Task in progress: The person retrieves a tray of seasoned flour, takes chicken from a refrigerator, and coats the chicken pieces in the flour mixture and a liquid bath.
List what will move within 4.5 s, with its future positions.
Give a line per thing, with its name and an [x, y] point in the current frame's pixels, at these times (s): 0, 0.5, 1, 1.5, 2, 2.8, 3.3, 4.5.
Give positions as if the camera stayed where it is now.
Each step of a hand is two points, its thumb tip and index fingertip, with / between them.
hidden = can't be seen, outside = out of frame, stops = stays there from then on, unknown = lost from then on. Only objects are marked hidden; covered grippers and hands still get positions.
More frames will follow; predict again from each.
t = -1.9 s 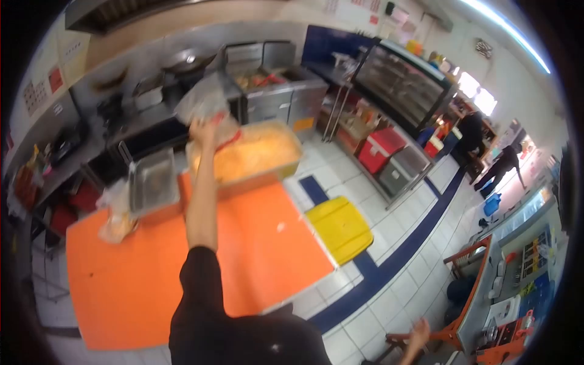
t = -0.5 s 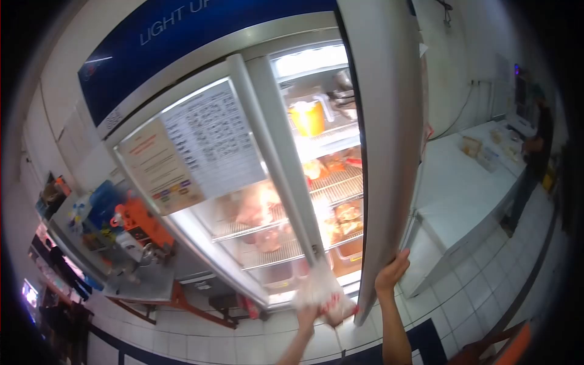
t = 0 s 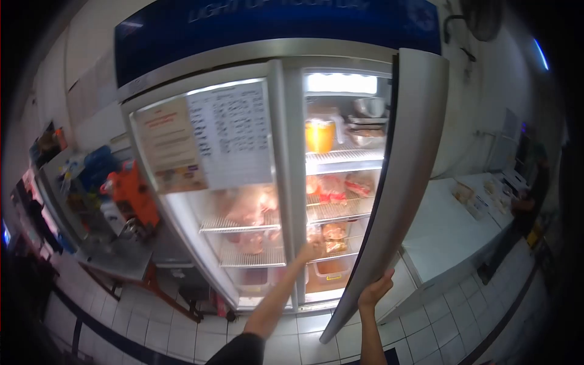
glass refrigerator door: [394, 196] [288, 224] hidden hidden hidden hidden outside outside
left hand: [322, 247]/[319, 244] outside outside outside outside unknown
right hand: [391, 270]/[371, 275] [240, 276]/[250, 270] unknown

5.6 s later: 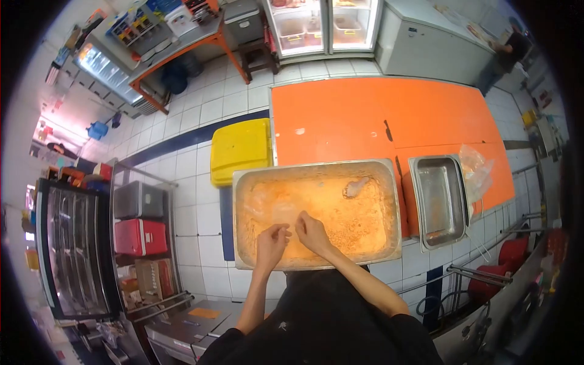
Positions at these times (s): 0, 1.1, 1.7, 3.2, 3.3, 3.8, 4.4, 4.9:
chicken drumstick: [355, 187] [355, 187] [355, 187] [332, 202] [324, 208] [324, 208] [334, 209] [341, 211]
left hand: [285, 229]/[287, 226] [344, 208]/[337, 199] [320, 249]/[317, 244] [316, 213]/[312, 213] [315, 229]/[313, 228] [366, 233]/[361, 229] [314, 201]/[305, 195] [339, 220]/[336, 204]
right hand: [297, 226]/[300, 223] [397, 231]/[398, 231] [403, 229]/[405, 228] stops

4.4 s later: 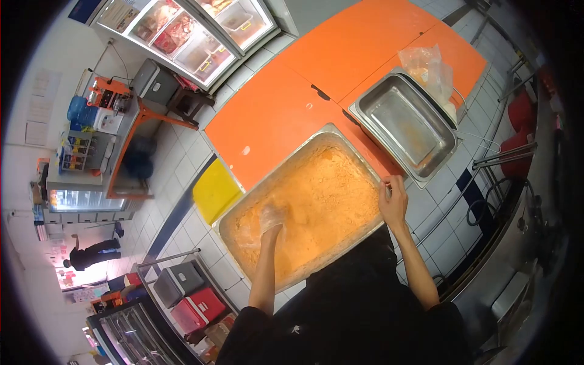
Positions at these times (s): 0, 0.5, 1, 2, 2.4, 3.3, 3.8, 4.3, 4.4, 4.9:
chicken drumstick: [308, 204] [316, 201] [302, 205] [299, 210] [321, 209] [330, 203] hidden hidden hidden hidden
left hand: [288, 206]/[278, 206] [318, 210]/[307, 198] [356, 214]/[354, 212] [302, 207]/[298, 200] [328, 207]/[322, 203] [332, 208]/[329, 195] [323, 218]/[318, 211] [341, 213]/[335, 200] [339, 212]/[331, 201] [369, 208]/[364, 206]
right hand: [384, 184]/[386, 182] [385, 184]/[386, 183] [384, 183]/[386, 182] [384, 184]/[386, 183] [383, 184]/[386, 182] [383, 184]/[385, 182] [383, 184]/[385, 182] [417, 166]/[418, 165] [433, 149]/[434, 148] [435, 118]/[440, 111]

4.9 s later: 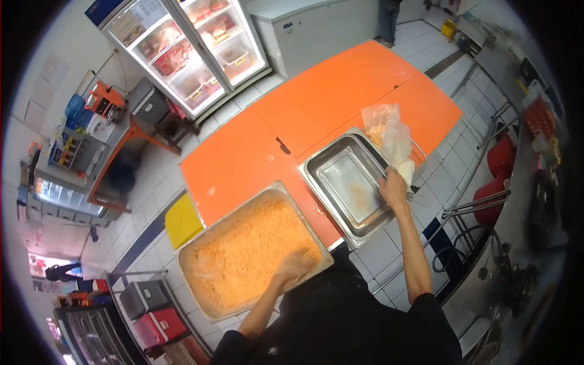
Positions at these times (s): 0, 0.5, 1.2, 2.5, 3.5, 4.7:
chicken drumstick: hidden hidden hidden hidden [302, 218] [347, 183]
empty shallow steel pan: [351, 185] [358, 156] [288, 128] [288, 137] stops
long-handled wire mesh strainer: hidden hidden [352, 179] [352, 179] [360, 167] [360, 188]
left hand: [308, 259]/[305, 256] [302, 253]/[296, 252] [301, 250]/[295, 245] [328, 231]/[322, 229] [324, 212]/[318, 210] [304, 244]/[301, 237]
right hand: [382, 179]/[388, 172] [387, 150]/[381, 145] [307, 123]/[308, 123] [298, 236]/[299, 235] [418, 235]/[420, 232] [390, 274]/[392, 275]

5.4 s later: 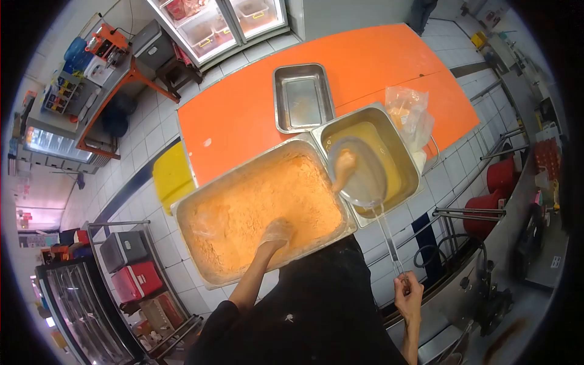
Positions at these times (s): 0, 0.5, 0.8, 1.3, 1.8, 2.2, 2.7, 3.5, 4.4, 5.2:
chicken drumstick: [344, 168] [264, 206] [264, 206] [276, 202] [286, 198] [288, 177] [288, 177] [295, 189] [311, 197] [295, 197]
long-handled wire mesh strainer: [357, 172] [363, 157] [369, 161] [368, 153] stops
left hand: [292, 226]/[288, 226] [339, 221]/[322, 212] [308, 211]/[299, 204] [256, 194]/[252, 197] [297, 205]/[290, 197] [281, 218]/[277, 219] [321, 194]/[315, 199] [301, 199]/[293, 183] [305, 211]/[300, 204] [306, 233]/[302, 232]
right hand: [397, 279]/[401, 281] [399, 267]/[401, 268] [394, 249]/[396, 251] [392, 237]/[394, 238] stops

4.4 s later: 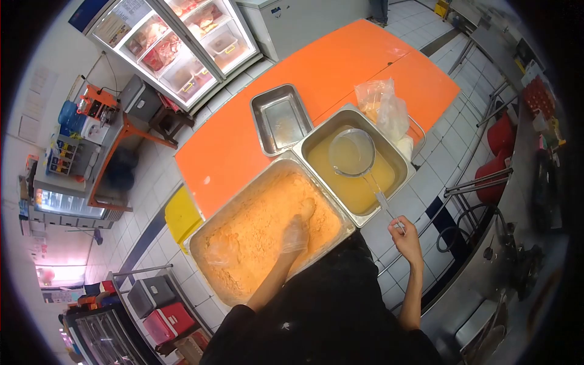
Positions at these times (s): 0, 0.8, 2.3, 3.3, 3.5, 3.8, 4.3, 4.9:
chicken drumstick: [307, 209] [292, 212] [302, 210] [291, 213] [318, 178] [353, 159] [343, 164] [347, 155]
long-handled wire mesh strainer: [352, 152] [351, 153] [352, 152] [357, 152] [353, 154] [354, 160] [345, 162] [347, 156]
left hand: [304, 223]/[299, 218] [310, 243]/[306, 244] [311, 216]/[301, 203] [294, 222]/[290, 224] [309, 189]/[308, 202] [313, 188]/[307, 195] [303, 225]/[301, 229] [308, 230]/[305, 233]
right hand: [391, 229]/[392, 228] [389, 228]/[391, 227] [389, 228]/[391, 227] [396, 240]/[399, 238] [394, 244]/[396, 242] [383, 238]/[384, 238] [377, 229]/[378, 232] [382, 253]/[382, 256]

